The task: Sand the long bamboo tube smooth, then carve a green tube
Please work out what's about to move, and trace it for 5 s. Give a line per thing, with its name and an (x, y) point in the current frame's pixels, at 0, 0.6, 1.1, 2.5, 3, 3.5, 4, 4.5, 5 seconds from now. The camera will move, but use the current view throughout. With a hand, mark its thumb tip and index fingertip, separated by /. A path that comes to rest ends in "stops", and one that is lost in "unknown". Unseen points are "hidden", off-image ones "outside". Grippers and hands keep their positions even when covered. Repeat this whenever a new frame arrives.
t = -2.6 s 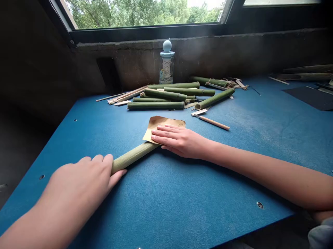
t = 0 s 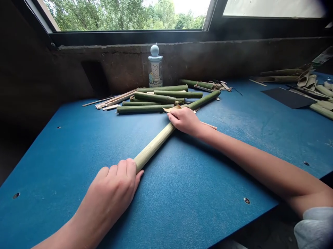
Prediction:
yellow sandpaper sheet: (176, 111) (176, 112) (175, 111) (148, 138) (152, 132) (165, 113) (149, 134) (152, 132) (146, 138)
right hand: (170, 113)/(174, 121) (169, 115)/(173, 122) (166, 117)/(170, 123) (147, 149)/(155, 152) (151, 145)/(160, 149) (164, 123)/(170, 129) (150, 144)/(162, 150) (152, 139)/(164, 145) (149, 146)/(155, 152)

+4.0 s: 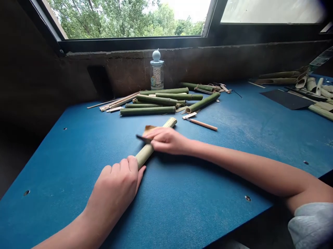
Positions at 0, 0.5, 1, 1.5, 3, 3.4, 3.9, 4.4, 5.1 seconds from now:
long pale green bamboo tube: (150, 148) (150, 148) (151, 148) (150, 148) (142, 142) (148, 146) stops
yellow sandpaper sheet: (152, 134) (155, 132) (150, 137) (150, 138) (159, 118) (155, 130) (149, 135) (157, 125) (151, 133)
left hand: (142, 169)/(129, 172) (143, 168)/(129, 172) (141, 168)/(130, 173) (142, 168)/(131, 173) (133, 161)/(118, 160) (138, 168)/(125, 168) (137, 168)/(126, 164) (137, 167)/(124, 172) (138, 167)/(126, 169)
right hand: (153, 144)/(165, 149) (155, 139)/(166, 145) (152, 145)/(158, 151) (153, 147)/(156, 153) (159, 128)/(153, 130) (158, 138)/(153, 140) (154, 148)/(151, 151) (158, 138)/(161, 144) (152, 142)/(155, 146)

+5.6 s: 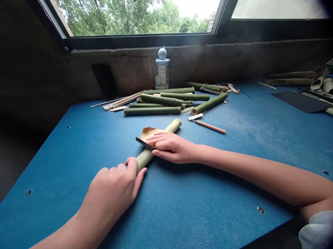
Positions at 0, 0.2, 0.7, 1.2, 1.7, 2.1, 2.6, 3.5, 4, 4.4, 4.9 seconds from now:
long pale green bamboo tube: (152, 149) (151, 149) (152, 148) (153, 150) (153, 149) (154, 149) (154, 149) (163, 152) (165, 158) (165, 148) (163, 149)
yellow sandpaper sheet: (152, 138) (165, 123) (157, 133) (151, 143) (154, 139) (152, 143) (170, 121) (179, 128) (158, 152) (186, 113) (195, 111)
left hand: (141, 171)/(129, 173) (141, 170)/(128, 175) (141, 171)/(128, 175) (141, 172)/(127, 171) (141, 171)/(127, 169) (142, 171)/(129, 172) (143, 172)/(129, 170) (159, 207)/(169, 201) (174, 240)/(177, 228) (160, 206)/(163, 203) (160, 209)/(163, 201)
right hand: (154, 152)/(160, 156) (165, 129)/(172, 135) (158, 141)/(166, 147) (154, 153)/(160, 156) (156, 147)/(160, 151) (153, 165)/(145, 148) (167, 126)/(164, 128) (170, 145)/(162, 138) (164, 173)/(146, 164) (184, 117)/(181, 119) (186, 122)/(178, 123)

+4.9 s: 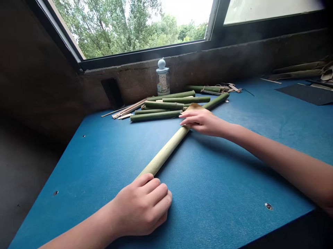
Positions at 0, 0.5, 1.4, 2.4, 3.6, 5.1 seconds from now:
long pale green bamboo tube: (168, 149) (167, 150) (148, 132) (154, 132) (143, 141) (166, 148)
yellow sandpaper sheet: (195, 113) (199, 115) (205, 123) (205, 123) (195, 119) (179, 119)
left hand: (168, 204)/(171, 197) (169, 204)/(171, 197) (167, 200)/(174, 187) (163, 187)/(169, 176) (131, 159)/(119, 162) (150, 182)/(142, 168)
right hand: (188, 124)/(180, 125) (180, 129)/(178, 130) (178, 135)/(180, 129) (181, 125)/(181, 128) (196, 127)/(187, 128) (174, 123)/(169, 123)

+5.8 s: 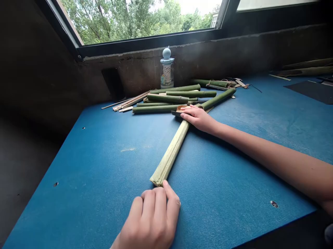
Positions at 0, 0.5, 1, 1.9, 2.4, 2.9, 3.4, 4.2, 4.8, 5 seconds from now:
yellow sandpaper sheet: (185, 111) (161, 156) (166, 149) (178, 130) (182, 128) (191, 117) (187, 112) (175, 136) (184, 121) (173, 134)
left hand: (175, 205)/(167, 185) (179, 211)/(179, 202) (178, 214)/(181, 203) (181, 214)/(183, 206) (179, 212)/(181, 211) (179, 212)/(183, 207) (180, 213)/(181, 211) stops
right hand: (182, 114)/(178, 116) (163, 168)/(150, 167) (170, 166)/(156, 164) (172, 149)/(163, 149) (177, 140)/(171, 139) (187, 129)/(178, 126) (189, 126)/(179, 121) (185, 143)/(173, 143) (186, 133)/(177, 131) (181, 144)/(171, 142)

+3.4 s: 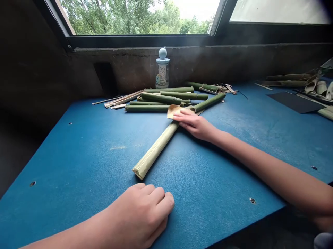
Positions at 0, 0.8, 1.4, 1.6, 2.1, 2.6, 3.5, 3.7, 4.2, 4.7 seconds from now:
long pale green bamboo tube: (163, 140) (168, 144) (169, 143) (168, 143) (171, 143) (172, 143) (174, 143) stops
yellow sandpaper sheet: (180, 113) (165, 136) (176, 121) (164, 134) (175, 126) (187, 112) (161, 148) (189, 111) (186, 113) (169, 138)
right hand: (180, 126)/(171, 121) (176, 143)/(164, 142) (177, 133)/(168, 131) (172, 144)/(161, 142) (178, 139)/(168, 136) (186, 122)/(177, 120) (174, 156)/(161, 157) (187, 120)/(179, 118) (184, 123)/(175, 120) (175, 148)/(164, 147)

